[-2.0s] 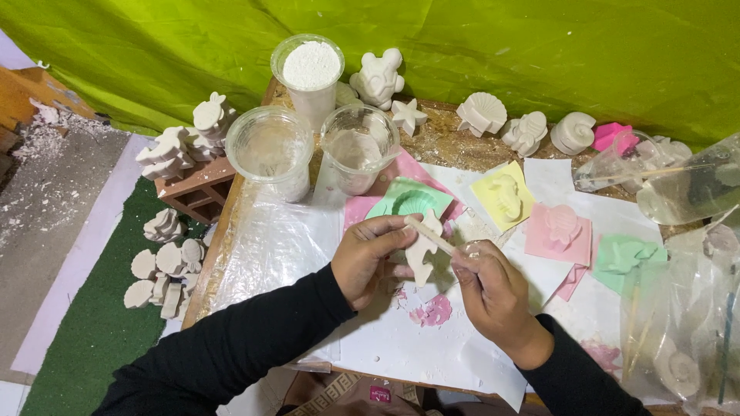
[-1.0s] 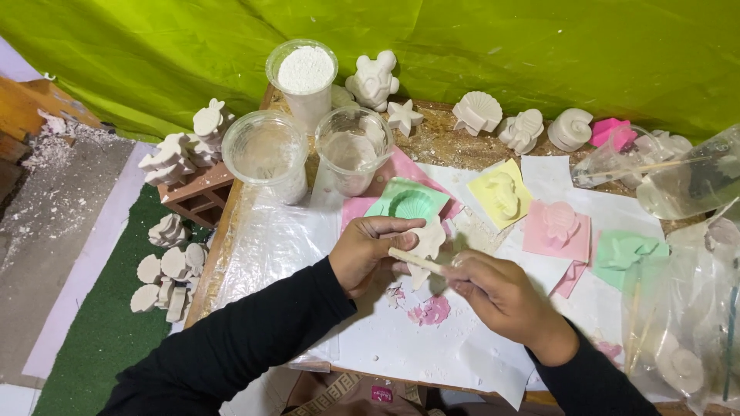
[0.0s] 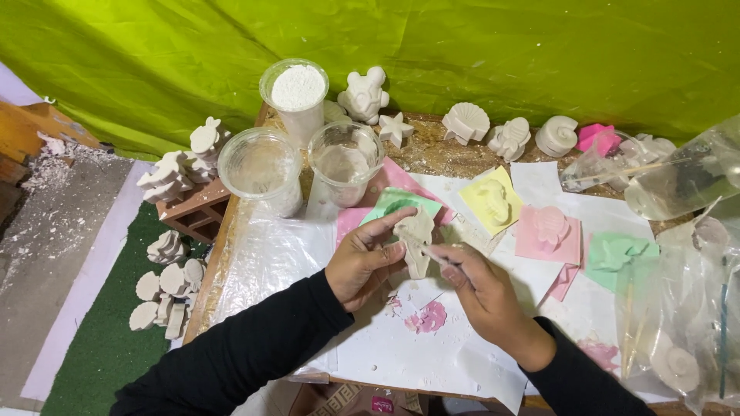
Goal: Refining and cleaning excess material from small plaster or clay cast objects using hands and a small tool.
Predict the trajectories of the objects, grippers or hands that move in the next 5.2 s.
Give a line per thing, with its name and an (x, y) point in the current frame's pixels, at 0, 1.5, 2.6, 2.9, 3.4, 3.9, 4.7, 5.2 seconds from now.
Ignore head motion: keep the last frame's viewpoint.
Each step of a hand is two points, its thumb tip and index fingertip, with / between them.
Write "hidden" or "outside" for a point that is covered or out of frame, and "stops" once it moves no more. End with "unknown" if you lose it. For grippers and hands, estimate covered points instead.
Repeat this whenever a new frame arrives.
flat wooden scraping stick: (442, 260) (416, 272) (418, 268) (443, 263) (413, 279) (450, 263) (462, 249) (452, 255)
left hand: (407, 247)/(410, 212) (401, 254)/(414, 213) (403, 263)/(418, 216) (402, 254)/(413, 214) (401, 251)/(414, 212) (403, 257)/(417, 217) (408, 263)/(417, 222) (413, 269)/(417, 222)
right hand: (450, 267)/(432, 246) (450, 287)/(432, 270) (454, 284)/(438, 262) (458, 278)/(441, 266) (450, 294)/(439, 274) (464, 281)/(449, 255) (469, 271)/(459, 243) (466, 273)/(458, 246)

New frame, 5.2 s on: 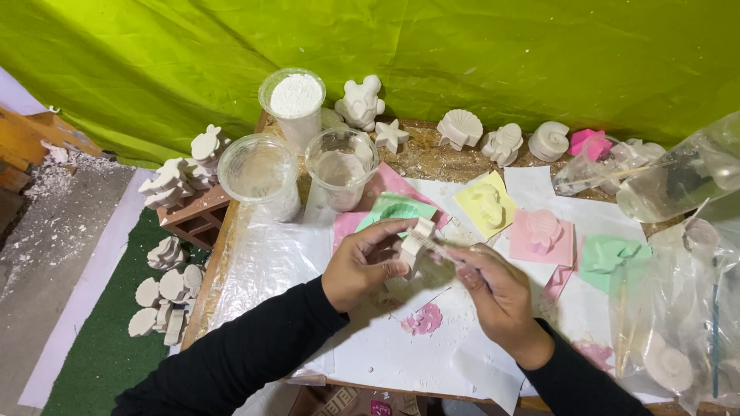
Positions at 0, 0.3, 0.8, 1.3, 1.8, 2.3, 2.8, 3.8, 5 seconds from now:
white plaster dolphin cast: (415, 244) (415, 245) (414, 244) (415, 262) (412, 257) (408, 256) (405, 253) (393, 240) (394, 250)
flat wooden scraping stick: (446, 254) (431, 251) (428, 257) (425, 255) (429, 248) (423, 257) (425, 251) (439, 238) (414, 254)
left hand: (409, 268)/(413, 222) (411, 268)/(417, 221) (411, 268)/(415, 222) (407, 273)/(420, 225) (410, 265)/(419, 226) (401, 257)/(418, 225) (399, 249)/(413, 223) (383, 225)/(405, 221) (386, 229)/(402, 224)
right hand: (460, 271)/(452, 245) (457, 276)/(445, 251) (453, 284)/(446, 261) (456, 271)/(441, 258) (463, 264)/(443, 249) (451, 277)/(439, 254) (449, 273)/(433, 253) (463, 257)/(448, 242) (433, 272)/(421, 254)

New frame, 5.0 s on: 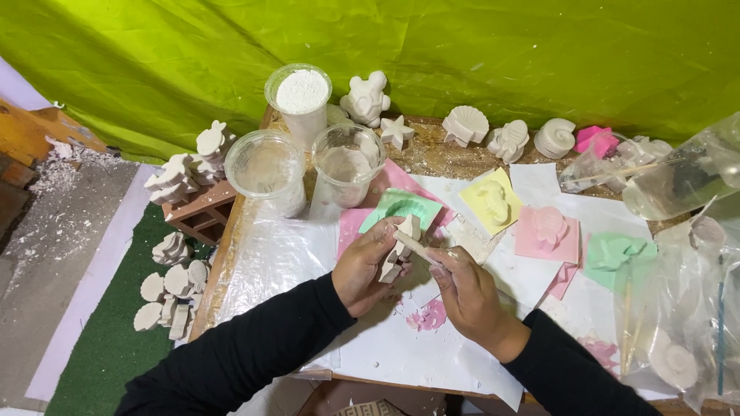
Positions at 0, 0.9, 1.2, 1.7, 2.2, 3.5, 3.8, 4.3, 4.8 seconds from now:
flat wooden scraping stick: (421, 251) (407, 277) (412, 285) (421, 262) (402, 273) (417, 261) (408, 278) (443, 254) (437, 258)
left hand: (392, 226)/(409, 221) (400, 232)/(421, 232) (399, 232)/(419, 237) (392, 229)/(413, 230) (391, 230)/(409, 232) (374, 216)/(398, 210) (372, 214)/(395, 203) (384, 219)/(413, 212) (379, 217)/(415, 214)
right hand: (440, 269)/(428, 251) (429, 278)/(420, 280) (431, 281)/(422, 280) (441, 273)/(427, 262) (428, 280)/(412, 276) (445, 272)/(423, 259) (443, 276)/(419, 266) (441, 267)/(431, 248) (428, 278)/(419, 255)

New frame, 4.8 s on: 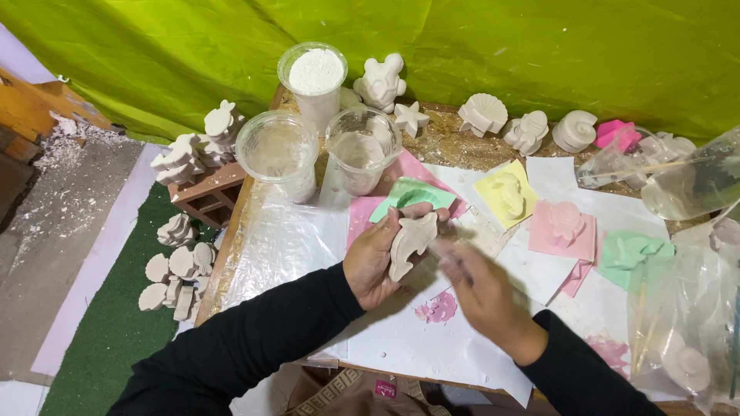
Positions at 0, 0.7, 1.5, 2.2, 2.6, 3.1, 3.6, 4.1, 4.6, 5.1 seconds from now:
white plaster dolphin cast: (410, 242) (411, 243) (411, 242) (426, 240) (427, 242) (419, 233) (415, 242) (410, 234) stops
flat wooden scraping stick: (451, 251) (457, 248) (432, 265) (453, 241) (439, 251) (439, 260) (440, 252) (411, 272) (415, 263) (414, 271)
left hand: (393, 207)/(429, 205) (397, 207)/(431, 208) (397, 210)/(428, 209) (412, 238)/(425, 199) (418, 251)/(405, 185) (409, 246)/(407, 186) (417, 228)/(438, 209) (409, 223)/(429, 206) (404, 222)/(423, 202) (402, 220)/(413, 191)
right hand: (442, 271)/(432, 248) (457, 266)/(448, 248) (438, 284)/(425, 259) (467, 263)/(461, 237) (459, 274)/(444, 252) (457, 281)/(445, 256) (461, 271)/(449, 250) (440, 286)/(426, 268) stops

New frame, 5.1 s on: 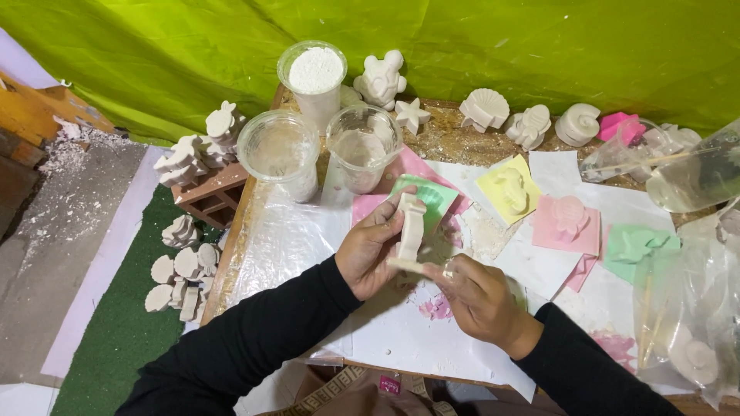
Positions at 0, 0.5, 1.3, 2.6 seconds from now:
white plaster dolphin cast: (410, 229) (429, 243) (433, 240) (426, 232)
flat wooden scraping stick: (417, 268) (463, 237) (450, 239) (435, 253)
left hand: (404, 217)/(414, 188) (423, 235)/(436, 221) (420, 231)/(438, 224) (423, 223)/(437, 213)
right hand: (443, 281)/(427, 267) (481, 257)/(467, 241) (480, 251)/(460, 244) (464, 269)/(445, 258)

